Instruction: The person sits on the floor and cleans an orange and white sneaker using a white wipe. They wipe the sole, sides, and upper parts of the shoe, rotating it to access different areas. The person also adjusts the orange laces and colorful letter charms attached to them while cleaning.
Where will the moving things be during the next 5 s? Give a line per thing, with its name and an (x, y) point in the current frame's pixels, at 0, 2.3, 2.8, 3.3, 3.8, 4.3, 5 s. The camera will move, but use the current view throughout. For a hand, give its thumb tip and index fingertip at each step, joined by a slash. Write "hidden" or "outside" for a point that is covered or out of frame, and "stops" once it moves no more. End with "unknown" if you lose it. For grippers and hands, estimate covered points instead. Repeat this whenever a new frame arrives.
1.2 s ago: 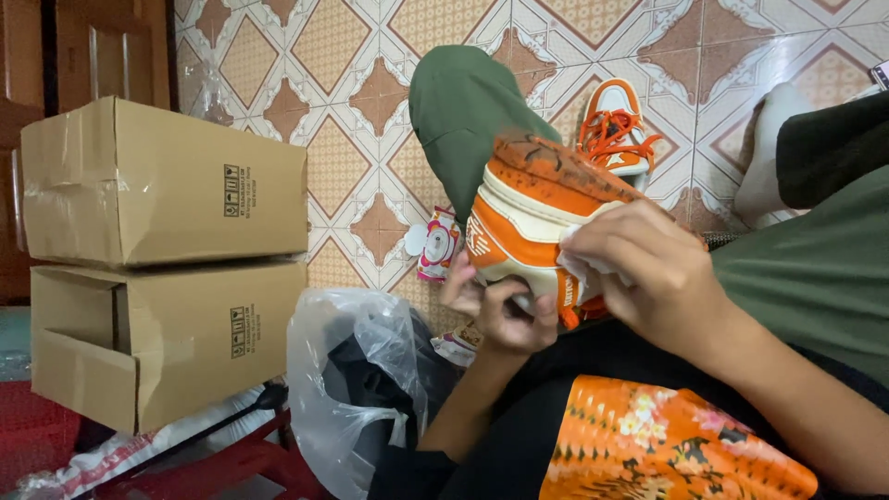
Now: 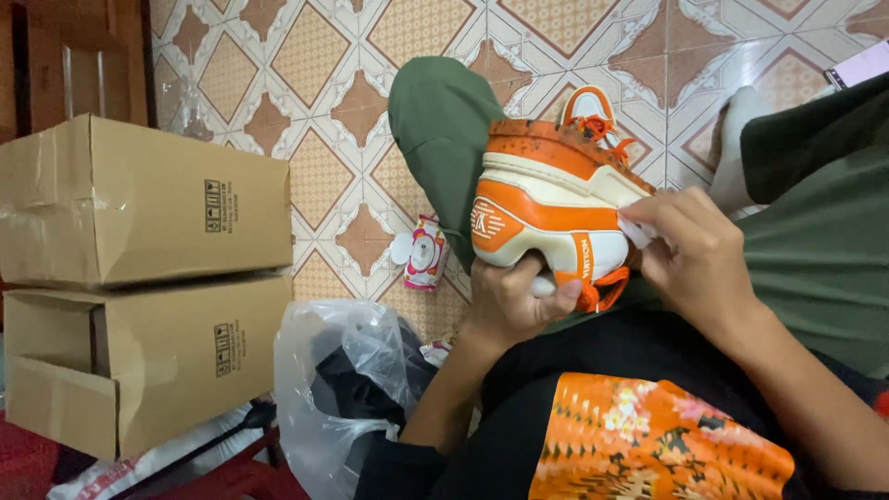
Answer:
orange and white sneaker with purple lace charms: (556, 211) (663, 146) (669, 145) (669, 145) (669, 145) (669, 145) hidden
orange and white sneaker with yellow and pink letter charms: (592, 122) (592, 122) (592, 122) (594, 131) (610, 124) outside (556, 87)
white wipe: (635, 229) hidden hidden hidden outside outside outside
left hand: (579, 283)/(547, 260) (654, 153)/(642, 178) (634, 179)/(627, 189) (634, 200)/(607, 193) (642, 126)/(617, 121) outside (579, 321)/(592, 288)

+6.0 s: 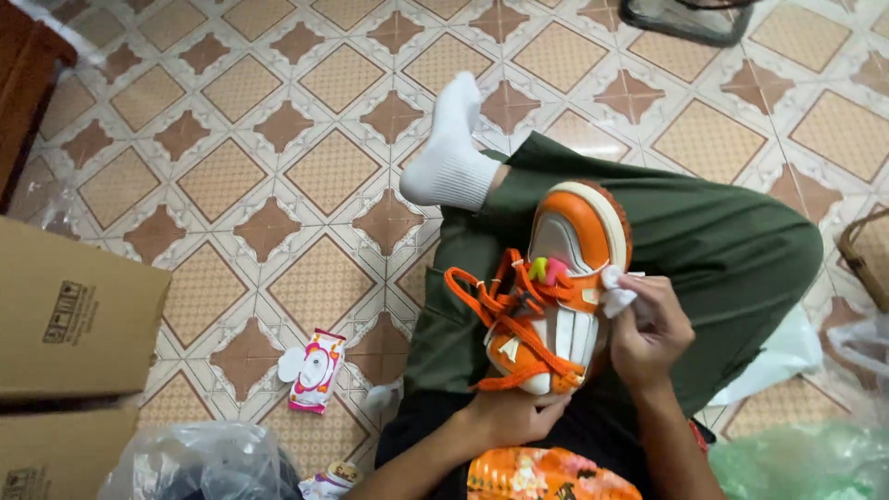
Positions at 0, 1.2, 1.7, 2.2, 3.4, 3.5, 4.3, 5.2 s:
orange and white sneaker with yellow and pink letter charms: (558, 292) (540, 295) (545, 297) (542, 293) (583, 301) (584, 301) (579, 293) (576, 288)
white wipe: (617, 290) (556, 251) (563, 229) (568, 254) hidden hidden (591, 223) hidden
left hand: (568, 395)/(544, 408) (554, 404)/(559, 377) (555, 404)/(560, 386) (556, 403)/(560, 374) (551, 390)/(562, 395) (575, 420)/(584, 404) (576, 409)/(574, 410) (560, 402)/(556, 411)
right hand: (624, 293)/(620, 282) (570, 249)/(555, 247) (578, 228)/(559, 227) (585, 254)/(566, 247) (565, 210)/(586, 221) (583, 217)/(585, 208) (609, 252)/(586, 233) (594, 262)/(580, 253)

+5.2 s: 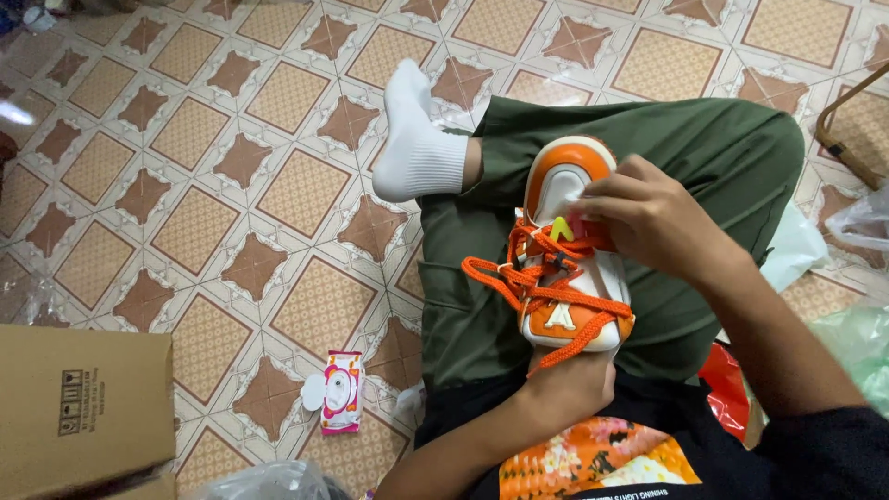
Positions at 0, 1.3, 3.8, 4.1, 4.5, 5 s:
white wipe: hidden (595, 216) (592, 210) (596, 210) (596, 214) (609, 229)
left hand: (586, 362)/(584, 372) (595, 358)/(600, 349) outside outside (671, 417)/(647, 415) (547, 345)/(527, 325)
right hand: (584, 216)/(568, 211) (614, 222)/(594, 215) (612, 212)/(589, 198) (618, 211)/(592, 195) (620, 219)/(595, 202) (620, 229)/(610, 213)

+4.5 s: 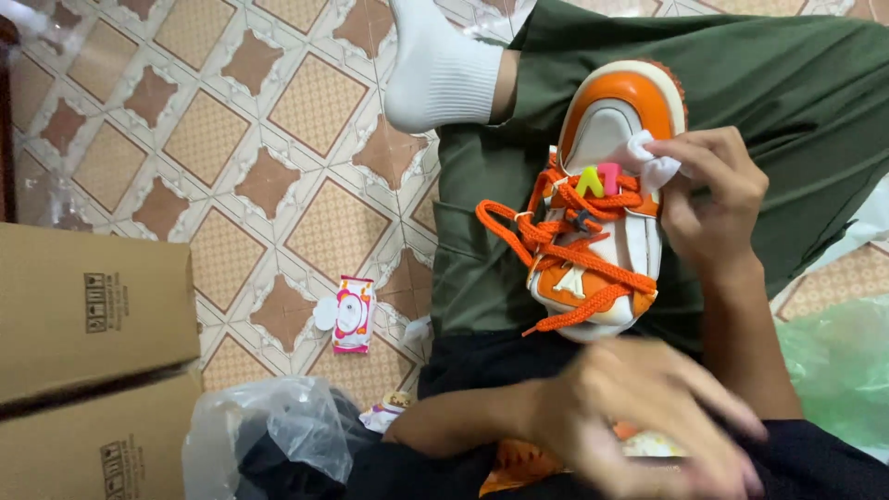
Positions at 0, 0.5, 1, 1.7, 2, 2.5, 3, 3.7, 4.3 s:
white wipe: (651, 160) (663, 180) (671, 214) stops
left hand: (702, 412)/(673, 403) (566, 305)/(548, 284) (567, 317)/(558, 275) (543, 307)/(542, 283) (516, 303)/(516, 286) (494, 295)/(496, 286) (536, 310)/(544, 307) (526, 302)/(538, 301) (556, 291)/(549, 287)
right hand: (679, 169)/(653, 145) (676, 180)/(668, 161) (663, 207)/(665, 200) (656, 207)/(664, 200) (660, 206)/(663, 199) (656, 208)/(665, 202) (660, 207)/(665, 202) (654, 210)/(663, 202) (652, 210)/(665, 198)

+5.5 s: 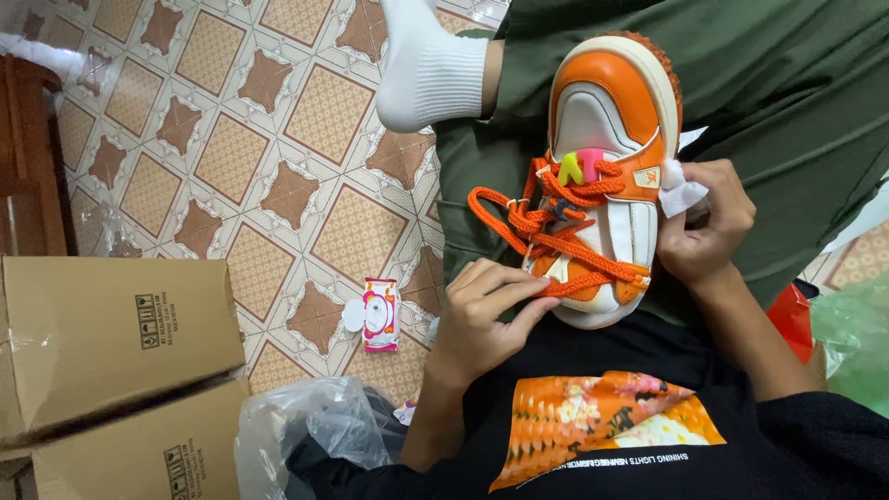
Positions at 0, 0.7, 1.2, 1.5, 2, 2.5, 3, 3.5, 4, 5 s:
white wipe: (679, 190) (680, 190) (680, 192) (679, 191) (681, 190) (681, 191) (682, 191) (683, 192) (683, 191) (643, 156)
left hand: (557, 299)/(547, 283) (554, 287)/(546, 282) (548, 279)/(552, 273) (532, 284)/(537, 273) (522, 292)/(527, 300) (525, 291)/(519, 291) (543, 299)/(554, 292) (560, 310)/(562, 298) (584, 300)/(582, 303) (505, 274)/(511, 285)
right hand: (663, 184)/(673, 175) (662, 184)/(673, 174) (663, 186)/(674, 173) (662, 188)/(674, 172) (660, 185)/(675, 176) (664, 183)/(671, 175) (665, 183)/(674, 176) (665, 183)/(675, 176) (672, 183)/(675, 177) (656, 148)/(644, 136)

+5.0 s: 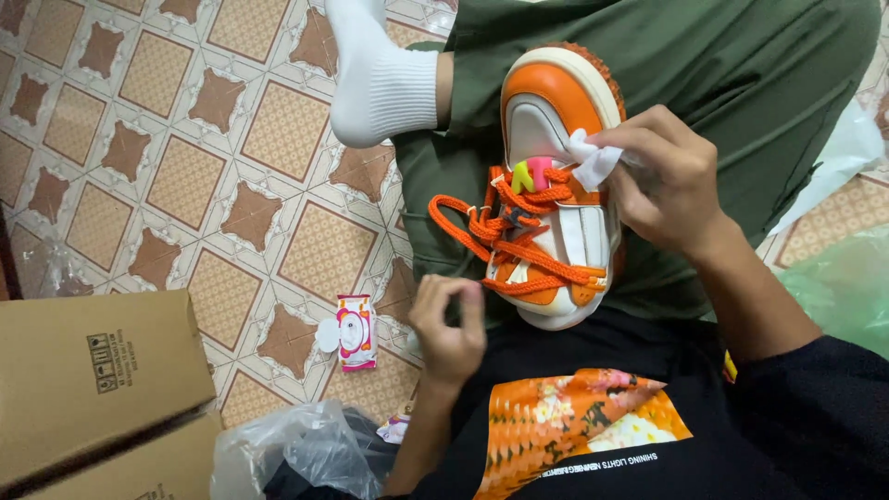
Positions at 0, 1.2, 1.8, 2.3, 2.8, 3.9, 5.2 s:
orange and white sneaker with yellow and pink letter charms: (558, 190) (550, 192) (550, 192) (549, 191) (546, 190) (549, 190) (558, 216)
white wipe: (593, 158) (574, 182) (548, 193) (568, 216) (614, 238) (608, 221) (629, 323)
left hand: (471, 283)/(478, 293) (522, 281)/(506, 272) (515, 279)/(504, 271) (519, 282)/(496, 262) (548, 329)/(523, 340) (580, 318)/(556, 272) (578, 345)/(517, 366)
right hand: (605, 149)/(592, 139) (594, 175)/(573, 170) (570, 191)/(554, 188) (588, 207)/(567, 206) (631, 225)/(602, 225) (615, 238)/(605, 225) (667, 342)/(634, 324)

